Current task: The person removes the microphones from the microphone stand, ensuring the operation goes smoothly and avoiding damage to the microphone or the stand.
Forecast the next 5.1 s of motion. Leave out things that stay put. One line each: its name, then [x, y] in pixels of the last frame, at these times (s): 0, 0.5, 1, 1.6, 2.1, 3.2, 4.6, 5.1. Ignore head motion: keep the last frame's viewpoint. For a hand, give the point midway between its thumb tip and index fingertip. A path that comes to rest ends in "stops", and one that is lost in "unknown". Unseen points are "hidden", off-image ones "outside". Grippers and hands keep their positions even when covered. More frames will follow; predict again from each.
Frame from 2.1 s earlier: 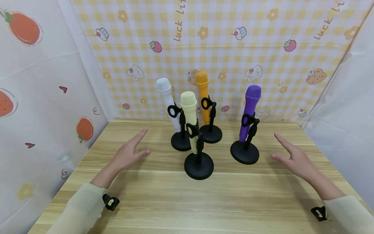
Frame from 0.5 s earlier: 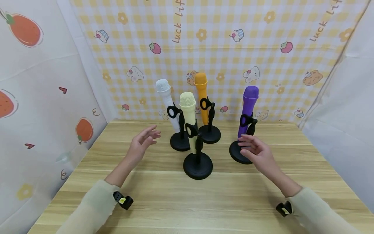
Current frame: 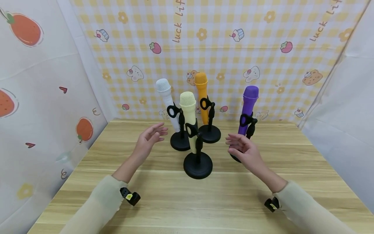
left hand: [159, 128] [165, 124] [174, 120] [182, 115] [185, 114] [188, 114] [186, 121] [185, 120]
right hand: [227, 142] [218, 142] [209, 142] [201, 141] [196, 142] [195, 142] [197, 143] [198, 142]

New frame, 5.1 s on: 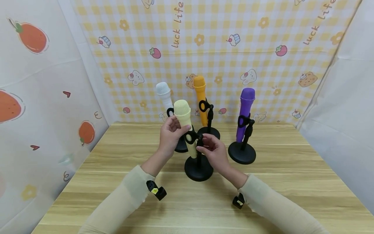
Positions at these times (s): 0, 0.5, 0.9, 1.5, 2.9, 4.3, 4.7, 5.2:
pale yellow microphone: [187, 128] [187, 128] [187, 128] [187, 128] [186, 129] [182, 128] [181, 128] [170, 130]
left hand: [184, 121] [184, 121] [184, 122] [184, 121] [182, 123] [177, 123] [176, 123] [164, 123]

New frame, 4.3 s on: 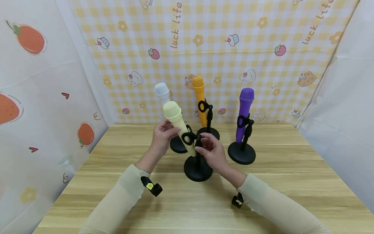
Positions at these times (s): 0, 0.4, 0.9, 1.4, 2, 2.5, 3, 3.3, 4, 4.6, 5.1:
pale yellow microphone: [181, 129] [180, 129] [169, 130] [170, 136] [168, 142] [164, 149] [156, 154] [153, 157] [140, 162] [124, 169] [111, 174]
black microphone stand: [198, 157] [198, 157] [199, 157] [199, 157] [199, 157] [199, 157] [198, 157] [199, 157] [192, 155] [175, 151] [164, 148]
left hand: [176, 123] [175, 123] [163, 124] [164, 126] [164, 130] [160, 134] [152, 137] [148, 140] [136, 144] [119, 150] [110, 154]
right hand: [195, 142] [196, 142] [197, 142] [196, 142] [197, 143] [196, 143] [196, 142] [196, 143] [188, 140] [170, 135] [158, 132]

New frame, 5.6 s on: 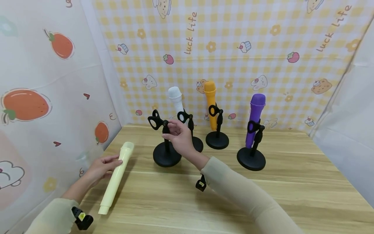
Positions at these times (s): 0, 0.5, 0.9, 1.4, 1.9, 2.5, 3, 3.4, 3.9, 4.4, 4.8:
pale yellow microphone: [116, 177] [114, 183] [113, 184] stops
black microphone stand: [167, 143] [159, 137] [157, 135] [157, 133] [158, 135] stops
left hand: [117, 159] [116, 165] [116, 167] stops
right hand: [162, 128] [152, 123] [150, 121] [151, 120] [152, 121] stops

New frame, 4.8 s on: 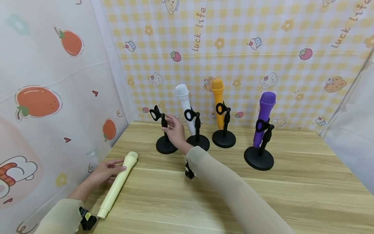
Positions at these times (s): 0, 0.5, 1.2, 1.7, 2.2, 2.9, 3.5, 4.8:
left hand: [121, 165] [118, 163] [115, 158] [116, 152] [127, 146] [146, 138] [161, 131] [175, 111]
right hand: [161, 121] [163, 122] [167, 127] [171, 131] [178, 132] [187, 132] [200, 127] [202, 122]

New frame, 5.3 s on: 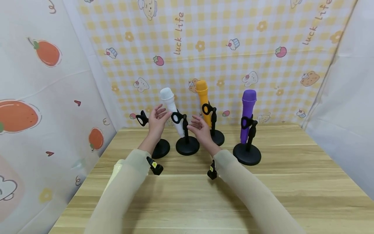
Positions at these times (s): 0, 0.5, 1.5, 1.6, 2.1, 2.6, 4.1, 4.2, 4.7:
white microphone: [173, 112] [173, 112] [173, 111] [173, 111] [174, 111] [175, 111] [187, 121] [187, 122] [191, 127]
black microphone stand: [186, 135] [186, 135] [186, 134] [186, 134] [187, 134] [188, 134] [197, 146] [197, 147] [200, 153]
left hand: [164, 107] [166, 104] [168, 105] [168, 105] [169, 104] [172, 104] [183, 113] [184, 114] [188, 120]
right hand: [188, 121] [186, 121] [183, 122] [183, 122] [183, 122] [186, 123] [198, 135] [199, 136] [202, 143]

